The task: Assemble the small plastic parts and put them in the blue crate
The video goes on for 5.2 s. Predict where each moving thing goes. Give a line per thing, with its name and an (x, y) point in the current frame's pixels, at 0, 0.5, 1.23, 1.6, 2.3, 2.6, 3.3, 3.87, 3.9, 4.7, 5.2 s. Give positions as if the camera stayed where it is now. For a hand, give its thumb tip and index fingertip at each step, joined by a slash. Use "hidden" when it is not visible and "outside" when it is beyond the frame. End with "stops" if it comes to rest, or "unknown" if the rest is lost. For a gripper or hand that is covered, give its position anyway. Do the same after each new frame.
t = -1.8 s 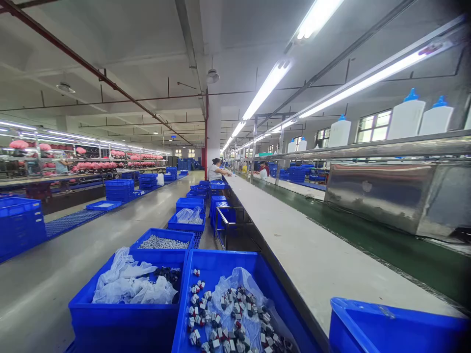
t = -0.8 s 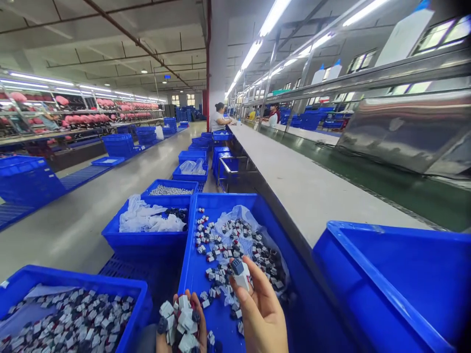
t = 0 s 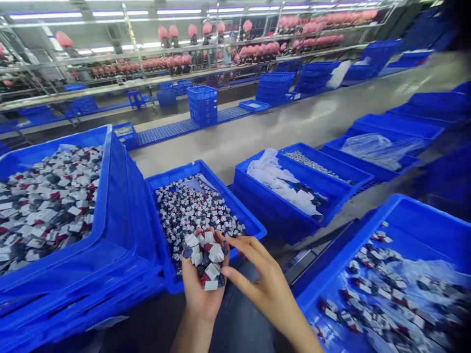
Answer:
handful of white, grey and red plastic parts: (205, 257) (196, 256) (200, 258) (201, 260) (199, 260) (204, 261) (202, 259) (203, 260) (203, 259) (203, 253) (199, 252)
small white and red plastic part: hidden (221, 236) (264, 252) (280, 257) hidden hidden hidden hidden hidden hidden hidden
small white and grey plastic part: hidden hidden hidden hidden hidden (214, 279) (251, 275) (264, 268) (261, 262) (236, 262) hidden
left hand: (195, 244)/(201, 228) (187, 242)/(190, 226) (195, 245)/(201, 230) (199, 246)/(204, 231) (191, 247)/(194, 235) (198, 247)/(204, 235) (197, 247)/(205, 236) (199, 249)/(206, 237) (199, 248)/(205, 237) (197, 246)/(203, 234) (193, 246)/(199, 231)
right hand: (225, 267)/(224, 238) (228, 235)/(219, 235) (259, 244)/(260, 246) (265, 241)/(265, 242) (220, 236)/(218, 221) (214, 289)/(211, 271) (254, 276)/(248, 258) (268, 255)/(243, 244) (267, 249)/(241, 238) (228, 262)/(240, 242) (207, 285)/(206, 258)

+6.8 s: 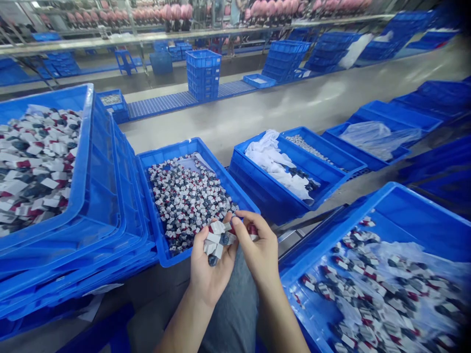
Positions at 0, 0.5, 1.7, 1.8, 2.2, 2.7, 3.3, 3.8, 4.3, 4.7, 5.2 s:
few white and grey plastic parts: (249, 230) (240, 243) hidden hidden hidden hidden hidden hidden hidden hidden hidden
small white and grey plastic part: hidden hidden hidden hidden hidden (357, 297) outside hidden hidden hidden hidden
small white and grey plastic part: hidden hidden hidden hidden hidden (331, 324) (324, 320) (318, 317) outside (369, 345) outside
left hand: (209, 226)/(215, 219) (208, 221)/(216, 210) (154, 213)/(165, 208) (157, 217)/(163, 216) (207, 241)/(212, 234) (291, 275)/(285, 255) outside (201, 238)/(205, 232) (342, 333)/(344, 311) (319, 324)/(322, 309) (334, 336)/(348, 329)
right hand: (233, 218)/(233, 214) (223, 240)/(230, 222) (216, 192)/(206, 189) (250, 235)/(234, 218) (305, 293)/(309, 272) (381, 291)/(341, 273) (443, 332)/(344, 289) (298, 313)/(300, 309) (343, 339)/(327, 321) (340, 335)/(315, 321) (354, 320)/(336, 337)

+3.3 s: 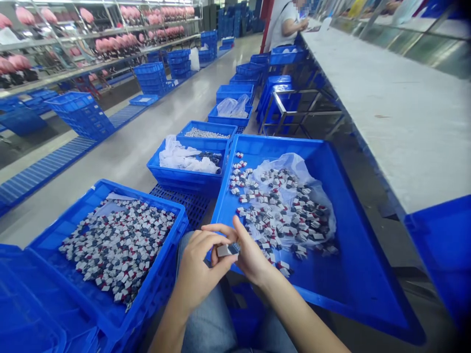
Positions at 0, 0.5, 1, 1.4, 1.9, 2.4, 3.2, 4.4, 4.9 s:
small white and grey plastic part: (231, 249) (233, 249) (222, 246) (207, 254) (210, 254) (215, 259) hidden hidden hidden
small bunch of white and grey plastic parts: hidden hidden hidden hidden hidden hidden hidden (228, 305) (168, 300)
left hand: (235, 254)/(233, 244) (129, 274)/(135, 264) (218, 254)/(217, 238) (207, 261)/(207, 249) (212, 261)/(212, 250) (215, 267)/(213, 256) (170, 259)/(172, 250) (219, 281)/(223, 275) (155, 277)/(170, 272)
right hand: (231, 214)/(201, 228) (231, 255)/(231, 252) (220, 257)/(217, 252) (211, 258)/(205, 261) (211, 243)/(215, 260) (218, 240)/(206, 259) (239, 224)/(238, 210) (230, 318)/(215, 303) (245, 258)/(235, 263)

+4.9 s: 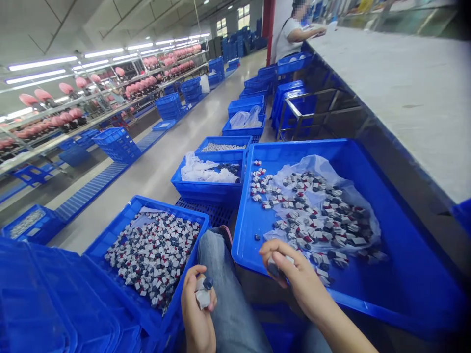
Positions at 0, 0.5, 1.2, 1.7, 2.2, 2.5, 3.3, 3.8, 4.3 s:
small bunch of white and grey plastic parts: (203, 292) (233, 253) (231, 255) (162, 255) hidden hidden hidden hidden hidden
small white and grey plastic part: (278, 267) (278, 246) hidden hidden hidden hidden hidden hidden hidden
small white and grey plastic part: hidden hidden hidden hidden hidden (288, 254) (186, 239) hidden hidden
small white and grey plastic part: hidden hidden hidden hidden hidden hidden hidden (284, 247) (261, 252)
left hand: (191, 271)/(202, 269) (230, 253)/(224, 244) (223, 259)/(227, 252) (156, 256)/(160, 248) (226, 265)/(225, 260) (260, 270)/(241, 250) (198, 240)/(206, 241) (230, 249)/(225, 242) (255, 249)/(255, 249)
right hand: (269, 250)/(262, 258) (285, 240)/(261, 241) (239, 257)/(237, 273) (290, 249)/(291, 235) (297, 265)/(300, 262) (286, 253)/(291, 254) (282, 250)/(281, 243) (283, 252)/(279, 237) (270, 247)/(258, 243)

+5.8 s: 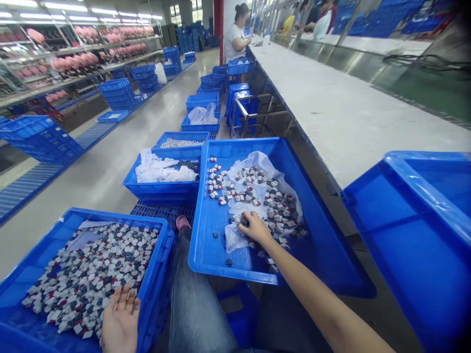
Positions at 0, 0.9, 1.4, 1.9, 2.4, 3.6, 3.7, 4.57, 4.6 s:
handful of white, grey and red plastic parts: hidden (218, 226) (224, 228) (226, 230) (221, 233) (219, 238) (220, 238) (240, 234) (240, 234)
small white part with dark cap: hidden hidden hidden hidden hidden (198, 248) (200, 248) (209, 263) (211, 265)
left hand: (120, 293)/(121, 287) (204, 217)/(214, 210) (201, 226)/(215, 218) (198, 228)/(211, 225) (190, 235)/(196, 229) (188, 236)/(203, 220) (189, 236)/(204, 217) (220, 250)/(198, 222) (224, 252)/(198, 221)
right hand: (240, 224)/(242, 220) (230, 212)/(222, 204) (242, 210)/(239, 200) (254, 212)/(250, 201) (259, 207)/(246, 200) (241, 217)/(240, 205) (241, 217)/(240, 207) (248, 217)/(234, 210) (248, 217)/(233, 210)

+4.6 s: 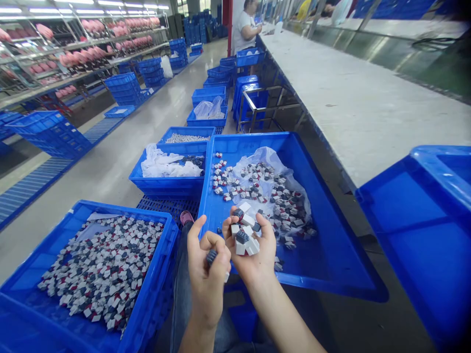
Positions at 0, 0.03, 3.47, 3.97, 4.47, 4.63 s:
small white and grey plastic part: hidden hidden hidden (233, 241) (198, 227) (200, 226)
small white and grey plastic part: hidden hidden (254, 227) (239, 243) (227, 235) (228, 233)
left hand: (224, 246)/(203, 217) (228, 249)/(202, 216) (173, 259)/(174, 246) (243, 250)/(240, 224) (195, 222)/(196, 222) (204, 226)/(200, 222)
right hand: (255, 214)/(239, 206) (254, 214)/(239, 207) (250, 223)/(248, 223) (233, 225)/(226, 232) (226, 239)/(219, 220) (225, 238)/(221, 224)

